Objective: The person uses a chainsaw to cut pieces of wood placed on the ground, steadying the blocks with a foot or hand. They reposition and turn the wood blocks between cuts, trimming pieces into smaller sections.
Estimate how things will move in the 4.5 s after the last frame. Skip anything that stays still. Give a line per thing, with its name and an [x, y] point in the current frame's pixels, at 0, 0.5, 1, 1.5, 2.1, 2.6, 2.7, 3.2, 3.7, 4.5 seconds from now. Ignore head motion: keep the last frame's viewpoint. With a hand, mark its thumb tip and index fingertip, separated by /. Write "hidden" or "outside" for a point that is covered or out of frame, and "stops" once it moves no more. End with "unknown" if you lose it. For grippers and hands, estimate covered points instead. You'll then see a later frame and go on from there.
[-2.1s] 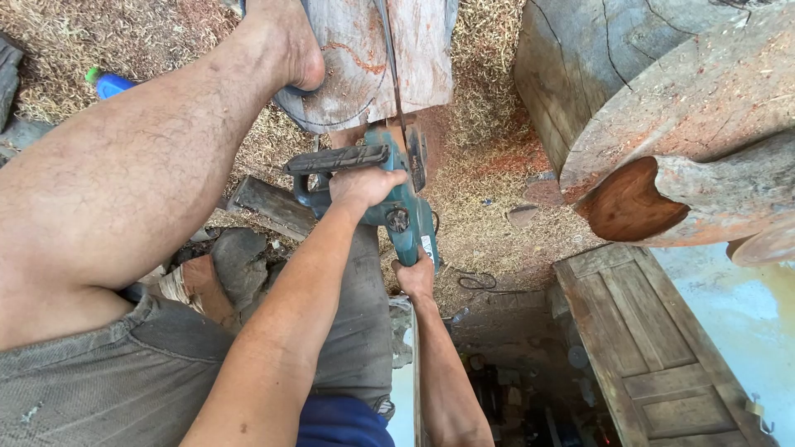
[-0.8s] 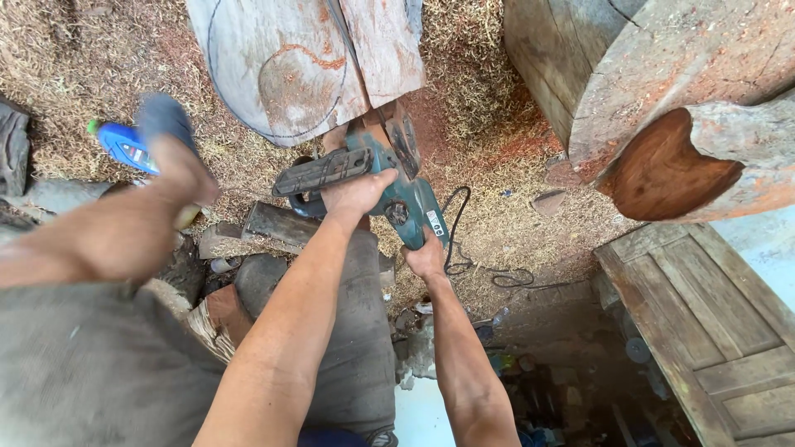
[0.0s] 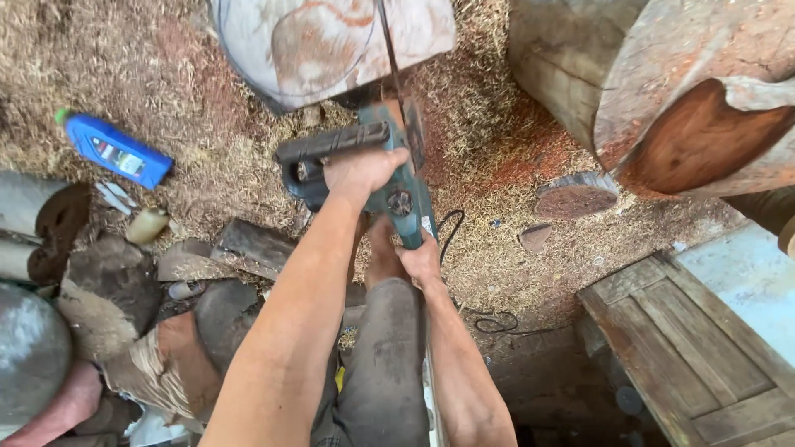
teal electric chainsaw: [391, 164] [385, 170] [388, 163] [379, 161] [378, 158] [379, 157] [378, 156] [372, 156] stops
left hand: [404, 154]/[379, 159] [394, 162]/[370, 171] [397, 160]/[376, 178] [386, 160]/[352, 169] [388, 157]/[357, 169] [388, 153]/[357, 164] [388, 151]/[358, 164] [387, 151]/[355, 168] stops
right hand: [399, 248]/[408, 229] [395, 247]/[405, 237] [413, 253]/[422, 231] [395, 247]/[405, 226] [397, 238]/[402, 222] [400, 244]/[405, 228] [399, 243]/[403, 229] [393, 244]/[395, 222] stops

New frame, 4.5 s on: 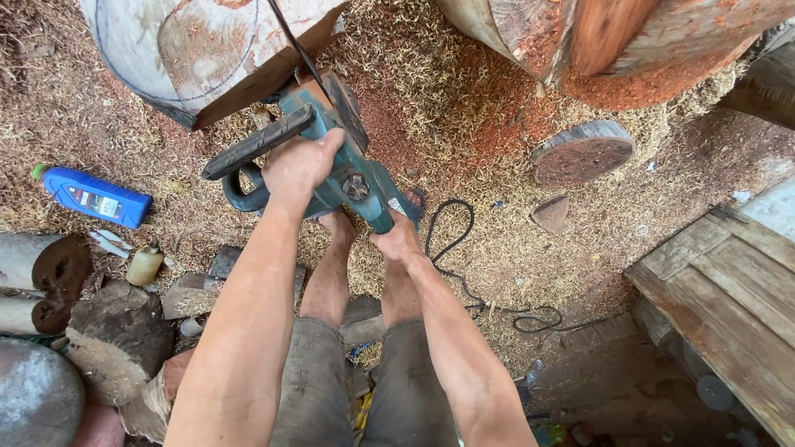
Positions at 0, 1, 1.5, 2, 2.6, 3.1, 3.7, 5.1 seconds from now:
teal electric chainsaw: [330, 149] [329, 150] [324, 158] [325, 156] [325, 155] [325, 156] [327, 158] [349, 164]
wood slab with drawn circle: [189, 52] [189, 52] [186, 48] [185, 48] [175, 52] [178, 57] [179, 58] [227, 101]
left hand: [338, 137]/[316, 163] [184, 97]/[160, 109] [142, 51]/[160, 49] [143, 48]/[159, 50] [129, 51]/[155, 47] [132, 53]/[155, 46] [137, 52]/[155, 53] [180, 102]/[204, 91]
right hand: [372, 239]/[379, 214] [371, 241]/[376, 217] [368, 241]/[375, 218] [367, 243]/[372, 224] [368, 236]/[375, 213] [369, 236]/[375, 218] [370, 246]/[377, 224] [381, 251]/[393, 224]

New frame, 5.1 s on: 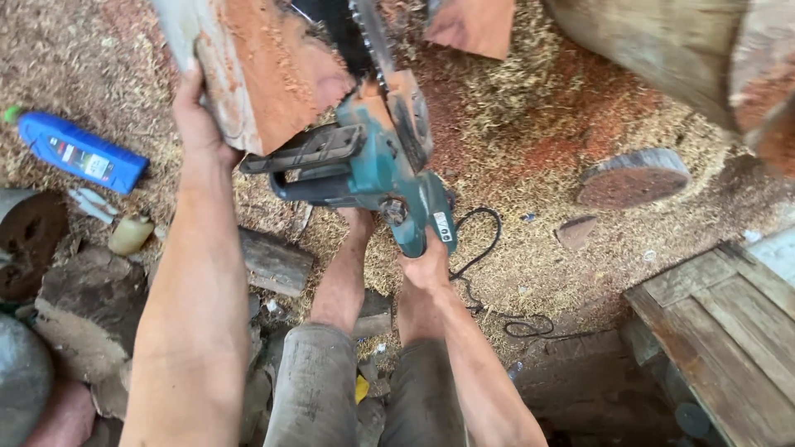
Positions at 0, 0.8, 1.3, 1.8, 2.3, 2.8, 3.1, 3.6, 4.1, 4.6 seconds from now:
teal electric chainsaw: [383, 161] [401, 163] [484, 136] [488, 122] [514, 118] [420, 114] stops
wood slab with drawn circle: [255, 68] [276, 78] [278, 73] [269, 88] [292, 95] [288, 59] [258, 81] [297, 123] [308, 25] [294, 36]
left hand: [194, 59]/[221, 47] [210, 65]/[243, 56] [216, 67]/[251, 59] [215, 80]/[251, 70] [232, 82]/[260, 67] [248, 99]/[286, 91] [267, 128]/[295, 114] [244, 157]/[244, 141] [217, 40]/[198, 8] [203, 50]/[219, 56]
right hand: [399, 257]/[414, 228] [418, 260]/[435, 239] [514, 238]/[525, 214] [502, 197]/[531, 180] [530, 197]/[568, 166] [286, 41]/outside [258, 147]/[264, 65] [338, 203]/[358, 174] [381, 104]/[377, 99] [370, 100]/[363, 93]

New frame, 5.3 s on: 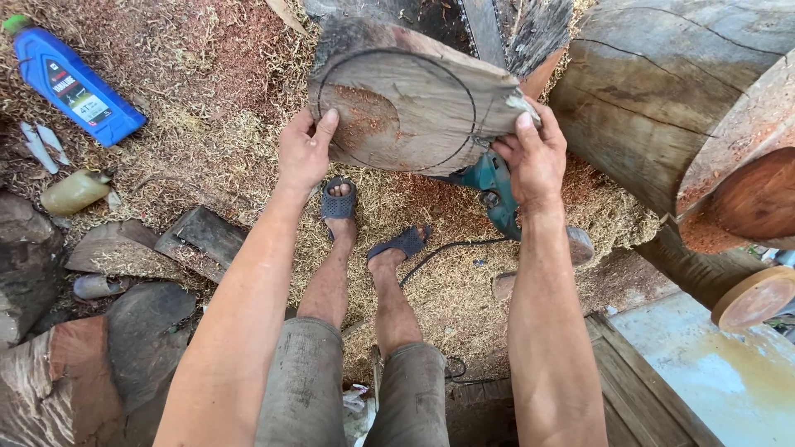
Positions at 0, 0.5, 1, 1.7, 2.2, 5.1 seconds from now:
teal electric chainsaw: [493, 176] [493, 176] [493, 176] [493, 176] [540, 179] hidden
wood slab with drawn circle: [404, 99] [395, 112] outside [413, 0] [429, 15] [535, 20]
left hand: [336, 113]/[334, 112] [290, 79]/[315, 87] outside [319, 57]/outside [306, 61]/outside outside
right hand: [522, 114]/[519, 99] [494, 134]/[488, 121] [535, 28]/[530, 13] [432, 191]/[438, 188] [430, 174]/[432, 166] unknown

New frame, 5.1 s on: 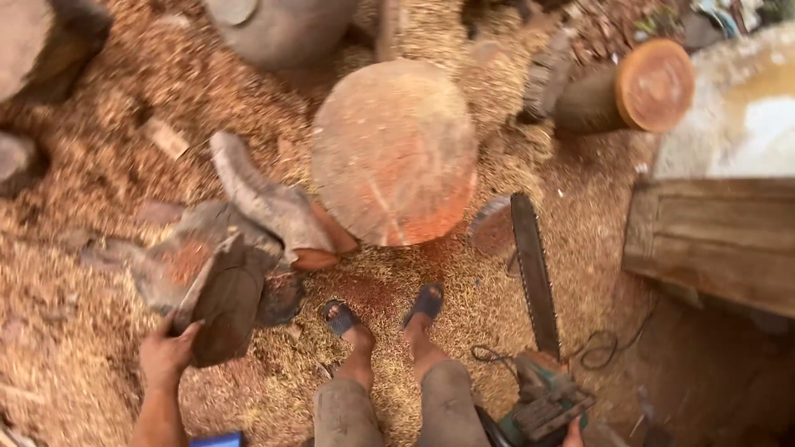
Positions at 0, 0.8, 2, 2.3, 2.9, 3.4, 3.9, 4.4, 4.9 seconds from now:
teal electric chainsaw: hidden [524, 377] [558, 344] [583, 337] [520, 320] [496, 306] [478, 308] [460, 302] [459, 298]
wood slab with drawn circle: [226, 300] [267, 278] [395, 219] [397, 242] stops
left hand: [204, 324]/[177, 308] [222, 310]/[192, 296] [393, 270]/[365, 223] [579, 413]/[544, 389] [525, 317]/[492, 315] [537, 332]/[486, 316] [518, 325]/[476, 319] [496, 321]/[451, 320] [494, 317]/[457, 320]

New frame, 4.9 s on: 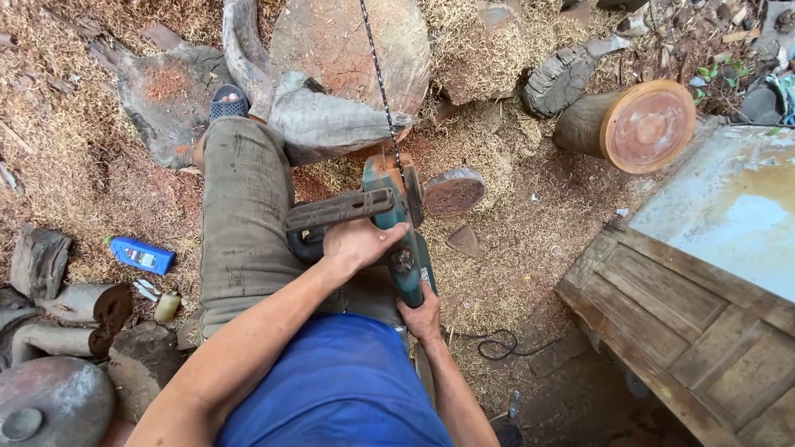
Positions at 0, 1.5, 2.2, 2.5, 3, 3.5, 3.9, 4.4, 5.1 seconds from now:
teal electric chainsaw: [395, 214] [386, 213] [385, 211] [383, 211] [382, 210] stops
left hand: [405, 230]/[380, 227] [402, 223]/[374, 217] [403, 220]/[378, 210] [400, 221]/[371, 219] stops

